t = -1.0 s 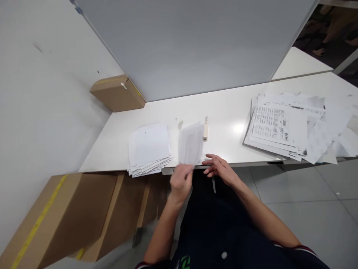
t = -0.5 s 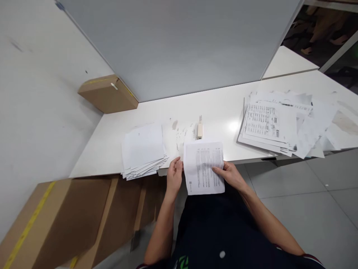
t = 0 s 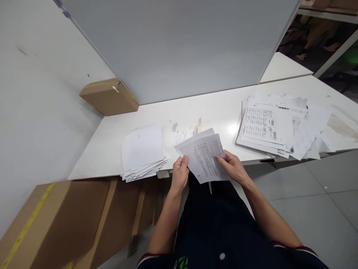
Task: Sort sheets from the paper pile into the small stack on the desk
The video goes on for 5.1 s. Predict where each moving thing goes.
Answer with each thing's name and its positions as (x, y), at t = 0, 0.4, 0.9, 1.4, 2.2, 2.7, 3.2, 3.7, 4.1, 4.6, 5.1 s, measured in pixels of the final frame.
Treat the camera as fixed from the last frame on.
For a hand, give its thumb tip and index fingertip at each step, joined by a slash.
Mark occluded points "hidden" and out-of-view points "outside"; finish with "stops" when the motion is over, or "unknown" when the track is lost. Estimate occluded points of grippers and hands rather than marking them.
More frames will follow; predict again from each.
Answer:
text-printed paper sheets: (204, 157) (202, 162) (199, 152) (196, 149) (201, 144) (203, 146) (216, 166) (216, 160) (218, 158) (270, 130) (266, 131)
left hand: (187, 156)/(192, 154) (189, 158)/(182, 147) (187, 154)/(186, 150) (183, 153)/(183, 152) (187, 151)/(187, 147) (190, 155)/(191, 151) (191, 147)/(191, 141) (194, 145)/(198, 137) (193, 146)/(198, 137) (164, 159)/(163, 154) (162, 159)/(159, 154)
right hand: (217, 158)/(213, 156) (214, 162)/(220, 166) (219, 147)/(222, 151) (216, 144)/(217, 148) (209, 151)/(206, 149) (213, 156)/(209, 154) (224, 169)/(220, 168) (223, 163)/(220, 163) (227, 161)/(225, 161) (283, 131)/(289, 130) (217, 157)/(217, 153)

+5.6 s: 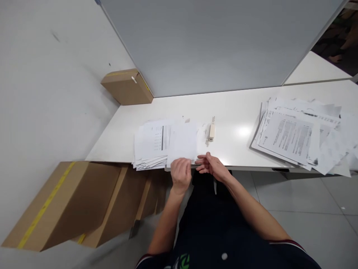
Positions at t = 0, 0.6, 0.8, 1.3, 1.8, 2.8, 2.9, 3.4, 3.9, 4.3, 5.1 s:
blank white paper sheet: (182, 144) (200, 153) (200, 155) (201, 155) (204, 154) hidden hidden hidden hidden hidden hidden
printed paper with dark stripe: (153, 140) (153, 140) (153, 140) (157, 139) (180, 149) (206, 138) (209, 135) (211, 143) (213, 148) (214, 150) (226, 163)
left hand: (188, 164)/(190, 161) (184, 161)/(183, 158) (174, 153)/(170, 148) (170, 152)/(171, 152) (188, 163)/(189, 160) (184, 146)/(177, 136) (187, 146)/(180, 135) (192, 145)/(194, 144) (198, 152)/(190, 141) (197, 150)/(197, 148) (206, 158)/(205, 151)
right hand: (206, 153)/(199, 159) (209, 158)/(207, 160) (211, 158)/(209, 160) (211, 159)/(209, 161) (211, 158)/(210, 160) (219, 151)/(215, 148) (221, 150)/(217, 146) (221, 150)/(217, 145) (247, 147)/(237, 150) (243, 151)/(239, 156) (233, 169)/(228, 167)

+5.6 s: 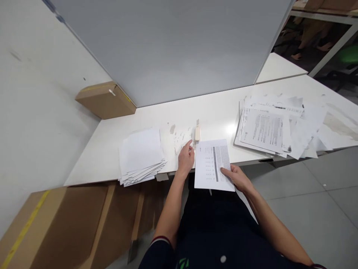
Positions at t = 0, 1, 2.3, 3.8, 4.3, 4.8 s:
printed paper with dark stripe: (213, 164) (260, 129) stops
plain white paper sheets: (141, 151) (141, 151) (145, 151) (189, 156) (190, 150) (195, 149)
left hand: (192, 149)/(192, 140) (192, 148)/(193, 141) (163, 165)/(165, 163) (200, 174)/(203, 171) (171, 156)/(165, 149) (179, 153)/(174, 144)
right hand: (221, 168)/(217, 167) (266, 136)/(265, 135) (195, 159)/(192, 162) (201, 157)/(200, 162) (203, 156)/(200, 154) (205, 152)/(202, 147)

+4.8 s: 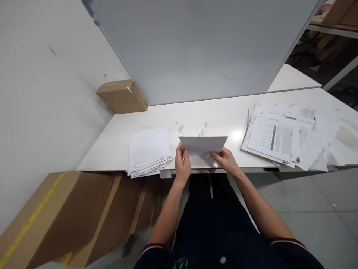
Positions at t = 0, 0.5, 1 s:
left hand: (187, 151)/(182, 142) (193, 157)/(185, 146) (183, 152)/(178, 143)
right hand: (212, 153)/(209, 149) (237, 151)/(226, 153) (225, 146)/(220, 148)

